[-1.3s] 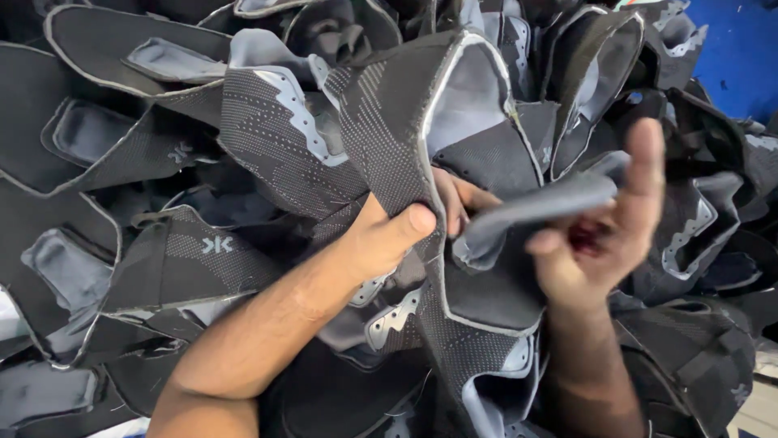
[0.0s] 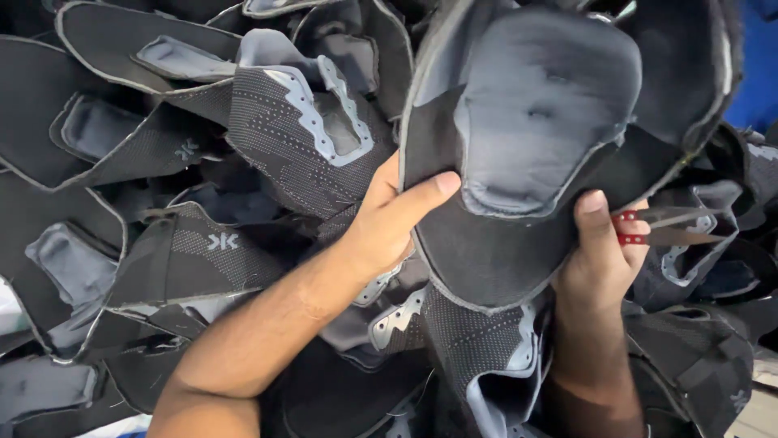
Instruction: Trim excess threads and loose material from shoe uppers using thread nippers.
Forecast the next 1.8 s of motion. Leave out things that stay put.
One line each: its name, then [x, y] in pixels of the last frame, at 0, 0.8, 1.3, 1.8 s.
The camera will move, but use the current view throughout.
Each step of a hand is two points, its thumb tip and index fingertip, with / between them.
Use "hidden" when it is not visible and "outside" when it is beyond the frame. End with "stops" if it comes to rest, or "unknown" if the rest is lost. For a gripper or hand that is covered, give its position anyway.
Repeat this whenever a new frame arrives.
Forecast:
black knit shoe upper with gray lining: [553, 146] [563, 146] [564, 146] [502, 179]
red-handled thread nippers: [660, 227] [666, 232] [668, 229] [624, 233]
left hand: [448, 181]/[465, 152] [434, 229]/[472, 178] [448, 268]/[477, 190] [452, 308]/[466, 270]
right hand: [590, 196]/[598, 162] [604, 199]/[608, 185] [609, 192]/[606, 174] [566, 200]/[565, 168]

